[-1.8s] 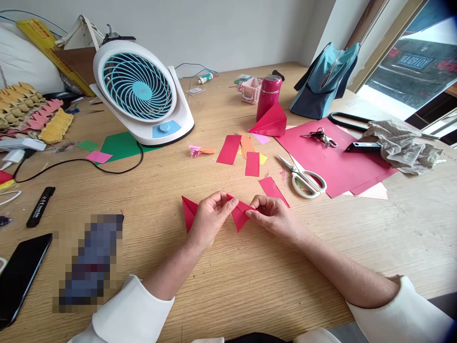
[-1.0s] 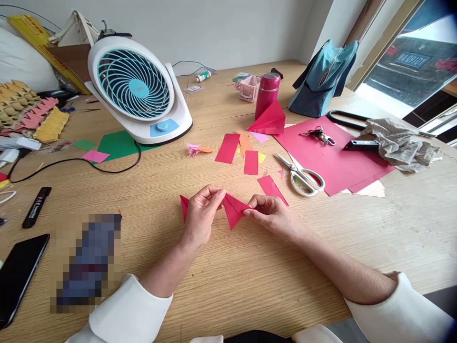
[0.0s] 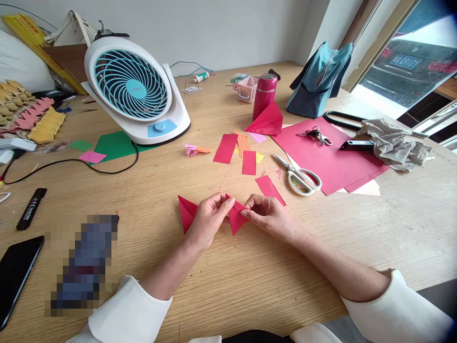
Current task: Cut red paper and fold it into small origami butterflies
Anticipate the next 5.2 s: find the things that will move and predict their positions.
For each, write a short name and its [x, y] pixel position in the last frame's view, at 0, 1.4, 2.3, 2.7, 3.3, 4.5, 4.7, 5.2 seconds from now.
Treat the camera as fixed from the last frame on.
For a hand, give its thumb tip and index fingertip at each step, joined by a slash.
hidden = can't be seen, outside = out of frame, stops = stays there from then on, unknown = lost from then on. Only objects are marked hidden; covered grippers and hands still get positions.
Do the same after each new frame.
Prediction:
red origami butterfly: [236, 215] [247, 197] [253, 194] [231, 190] stops
red folded paper triangle: [186, 212] [186, 212] [186, 212] [191, 221] [223, 214] [230, 204] [217, 204] [213, 217]
left hand: [237, 199]/[233, 209] [235, 195]/[243, 200] [192, 186]/[193, 185] [190, 211]/[193, 210] [221, 207]/[215, 204] [220, 206]/[215, 213] [209, 201]/[204, 208] [207, 208]/[201, 214]
right hand: [239, 212]/[245, 216] [258, 198]/[256, 203] [259, 184]/[260, 174] [266, 181]/[267, 169] [238, 217]/[237, 210] [242, 211]/[243, 209] [254, 199]/[252, 199] [241, 212]/[230, 200]

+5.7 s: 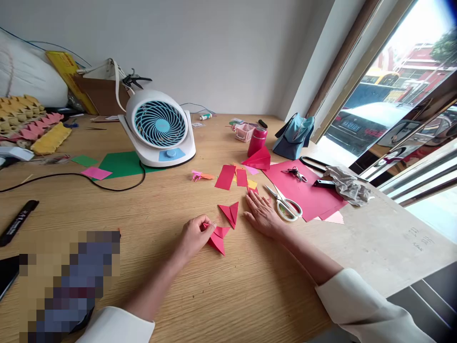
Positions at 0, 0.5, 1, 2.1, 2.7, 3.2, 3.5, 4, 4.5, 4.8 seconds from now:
red folded paper triangle: [218, 237] [217, 237] [218, 240] [222, 248] [221, 249] [230, 246] [229, 248] [234, 251] [237, 256] [239, 258]
wide red paper rectangle: [226, 176] [224, 175] [235, 173] stops
yellow paper scrap: [252, 184] [253, 175] stops
left hand: [216, 224]/[211, 231] [214, 224]/[208, 232] [216, 226]/[210, 234] [213, 238]/[209, 246] [217, 251]/[220, 246] [224, 266]/[231, 244] [223, 272]/[227, 246] [239, 296]/[233, 254] [245, 307]/[235, 258] [245, 307]/[236, 260]
right hand: [245, 214]/[246, 197] [231, 196]/[232, 183] [242, 215]/[236, 208] [231, 257]/[225, 243] [231, 261]/[230, 256] [241, 262]/[248, 269] [243, 255]/[236, 252] [249, 253]/[242, 247] [243, 240]/[250, 240] [246, 243]/[251, 244]

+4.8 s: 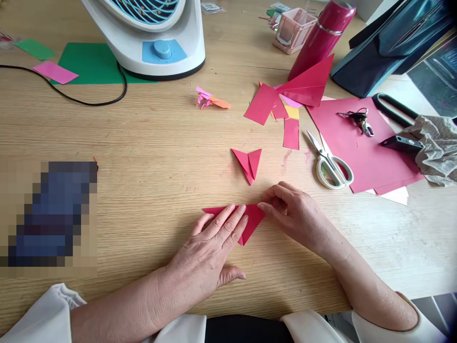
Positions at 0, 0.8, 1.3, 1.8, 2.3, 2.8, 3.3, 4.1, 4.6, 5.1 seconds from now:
red folded paper triangle: [249, 220] [247, 224] [248, 225] [249, 224] [253, 228] [268, 213] [256, 202] [250, 232] [249, 230] [247, 229]
left hand: [249, 273]/[245, 221] [244, 257]/[241, 219] [242, 259]/[244, 222] [243, 217]/[241, 216] [248, 218]/[244, 227] [258, 212]/[252, 221] [249, 199]/[236, 209] [246, 214]/[243, 221] [241, 208]/[241, 218] [234, 208]/[239, 217]
right hand: [262, 205]/[268, 208] [259, 216]/[262, 217] [261, 215]/[261, 211] [264, 212]/[269, 215] [259, 220]/[266, 224] [253, 225]/[255, 225] [260, 228]/[272, 234] [259, 217]/[263, 223] [257, 216]/[264, 222] [257, 213]/[262, 220]

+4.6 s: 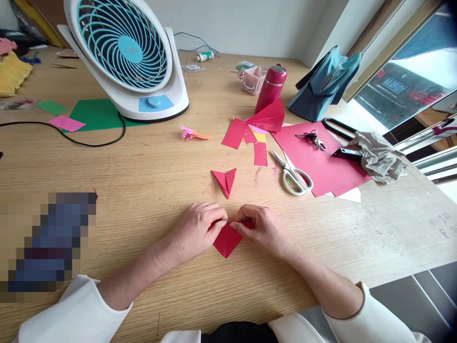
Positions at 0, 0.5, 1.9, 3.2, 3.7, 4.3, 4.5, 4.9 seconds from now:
left hand: [220, 220]/[221, 229] [216, 221]/[219, 228] [212, 235]/[223, 229] stops
right hand: [234, 225]/[240, 230] [235, 223]/[238, 229] [238, 219]/[241, 217] [241, 235]/[233, 237] [238, 229]/[239, 224] [240, 231]/[230, 229] [238, 235]/[229, 233] [240, 241]/[227, 237]

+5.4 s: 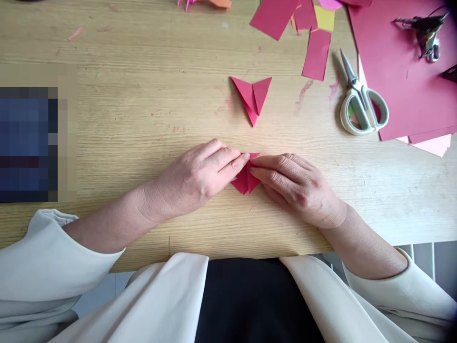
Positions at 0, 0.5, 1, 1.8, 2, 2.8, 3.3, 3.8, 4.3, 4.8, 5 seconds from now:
left hand: [233, 174]/[251, 160] [235, 175]/[252, 163] [231, 172]/[247, 161] [228, 171]/[247, 163] [229, 173]/[249, 166] [229, 175]/[251, 166] [229, 174]/[249, 165] [227, 176]/[255, 169] [228, 176]/[252, 169] stops

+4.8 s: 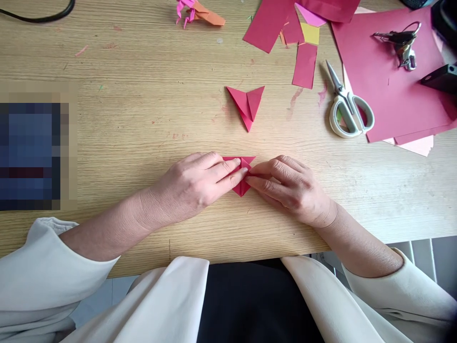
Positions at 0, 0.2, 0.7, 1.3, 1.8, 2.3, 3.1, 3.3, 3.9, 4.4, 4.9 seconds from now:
red folded paper triangle: [241, 176] [242, 176] [242, 176] [243, 176] [244, 176] [244, 176] [243, 174] [242, 173] [231, 169] [229, 169] [230, 179]
left hand: [224, 178]/[247, 172] [226, 177]/[247, 172] [226, 179]/[254, 173] [225, 179]/[249, 171] [226, 179]/[249, 174] [224, 179]/[249, 172] [226, 184]/[248, 174] [222, 189]/[248, 180] [229, 207]/[249, 189] [217, 198]/[231, 191] [230, 169]/[223, 156]
right hand: [260, 186]/[245, 183] [259, 186]/[244, 184] [258, 184]/[247, 184] [267, 179]/[248, 172] [267, 179]/[247, 171] [276, 189]/[253, 178] [266, 185]/[247, 175] [266, 185]/[246, 175] [256, 176]/[247, 172] [260, 184]/[248, 180] [260, 190]/[241, 184]

